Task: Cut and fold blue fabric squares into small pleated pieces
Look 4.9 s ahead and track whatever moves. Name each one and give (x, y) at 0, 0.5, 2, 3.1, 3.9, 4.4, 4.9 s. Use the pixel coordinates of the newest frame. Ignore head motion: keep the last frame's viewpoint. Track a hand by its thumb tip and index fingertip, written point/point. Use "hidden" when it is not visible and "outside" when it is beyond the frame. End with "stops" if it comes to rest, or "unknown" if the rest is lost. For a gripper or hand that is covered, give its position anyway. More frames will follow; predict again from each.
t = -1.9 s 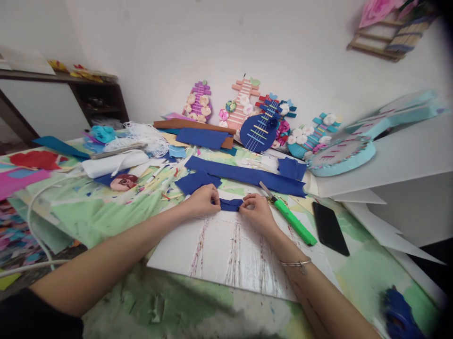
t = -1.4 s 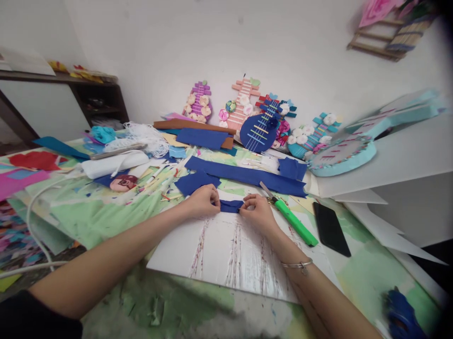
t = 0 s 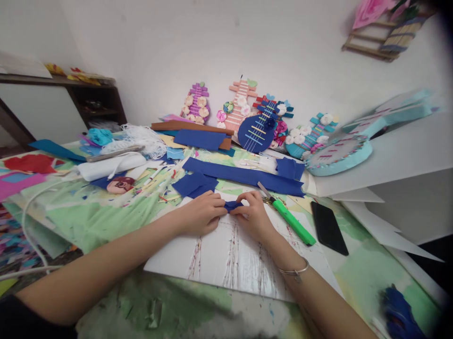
left hand: (218, 216)/(226, 218) (215, 214)/(215, 220) (216, 205)/(218, 208) (226, 201)/(223, 202) (225, 198)/(228, 195) (221, 198)/(223, 198) (217, 199)/(222, 197)
right hand: (236, 210)/(229, 214) (241, 210)/(238, 218) (240, 205)/(239, 196) (236, 201)/(234, 198) (239, 205)/(236, 198) (242, 205)/(241, 203) (243, 207)/(241, 203)

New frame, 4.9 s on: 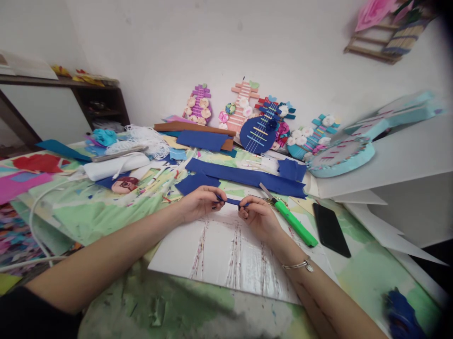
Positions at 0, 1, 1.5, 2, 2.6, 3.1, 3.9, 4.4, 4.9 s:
blue fabric square: (232, 202) (229, 210) (233, 216) (236, 201) (231, 203) (230, 204) (232, 203) (224, 212) (225, 211)
left hand: (221, 201)/(226, 199) (227, 211)/(226, 200) (231, 210)/(226, 190) (230, 204)/(228, 189) (225, 205)/(233, 205) (226, 204)/(234, 206) (228, 205)/(233, 204) (235, 204)/(233, 205) (233, 204)/(228, 208)
right hand: (246, 209)/(244, 205) (233, 209)/(235, 202) (231, 206)/(235, 200) (235, 204)/(239, 192) (238, 203)/(238, 198) (238, 202)/(242, 198) (239, 201)/(244, 202) (237, 203)/(240, 205) (244, 198)/(248, 196)

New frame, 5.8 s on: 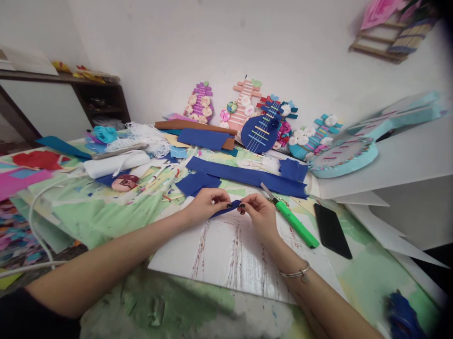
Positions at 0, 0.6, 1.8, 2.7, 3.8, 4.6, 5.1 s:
left hand: (232, 203)/(228, 207) (230, 202)/(227, 206) (230, 202)/(230, 201) (230, 202)/(227, 196) (230, 205)/(227, 198) (229, 203)/(226, 202) (229, 203)/(221, 193)

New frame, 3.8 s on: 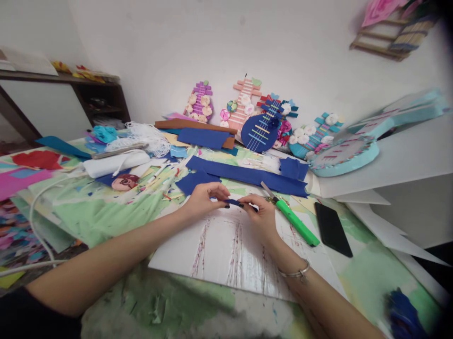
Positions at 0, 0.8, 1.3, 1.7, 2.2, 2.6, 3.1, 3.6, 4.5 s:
blue fabric square: (234, 202) (235, 201) (233, 203) (235, 202) (233, 205) (236, 197) (246, 195) (244, 192) (244, 192)
blue fabric square: hidden hidden hidden hidden hidden hidden (209, 187) (219, 188) (232, 198)
left hand: (230, 204)/(227, 197) (229, 202)/(226, 201) (229, 202)/(221, 191) (230, 207)/(226, 192) (228, 201)/(222, 195) (219, 187)/(215, 183) (203, 197)/(208, 189) (221, 191)/(220, 194) (211, 193)/(212, 190)
right hand: (244, 204)/(237, 203) (244, 203)/(238, 202) (241, 204)/(237, 204) (241, 204)/(237, 203) (238, 206)/(234, 206) (242, 202)/(240, 201) (254, 199)/(254, 192) (244, 202)/(240, 191) (244, 203)/(244, 201)

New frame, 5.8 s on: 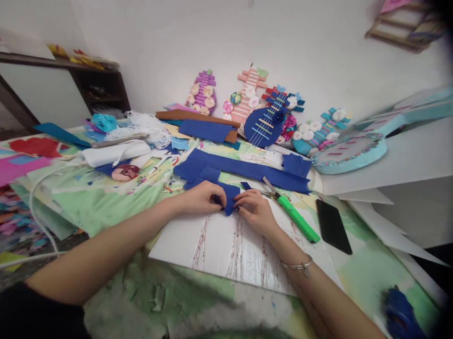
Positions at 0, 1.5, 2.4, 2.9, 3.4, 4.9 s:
left hand: (218, 206)/(226, 209) (223, 202)/(227, 205) (222, 202)/(229, 204) (222, 202)/(229, 204) (222, 202)/(227, 204) (227, 212)/(226, 210)

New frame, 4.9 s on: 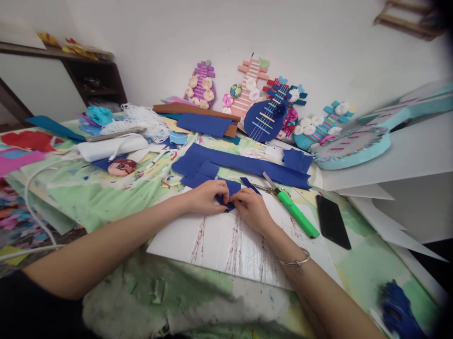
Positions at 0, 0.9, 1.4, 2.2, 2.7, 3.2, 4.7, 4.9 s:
left hand: (226, 208)/(225, 206) (223, 234)/(233, 213) (223, 234)/(232, 213) (223, 233)/(231, 214) (222, 230)/(227, 209) (221, 230)/(226, 212) (204, 215)/(215, 200) (204, 213)/(214, 198)
right hand: (236, 201)/(226, 203) (235, 202)/(228, 200) (235, 202)/(229, 198) (246, 199)/(237, 193) (240, 206)/(227, 207) (236, 207)/(225, 212) (231, 210)/(222, 215) (232, 210)/(222, 215)

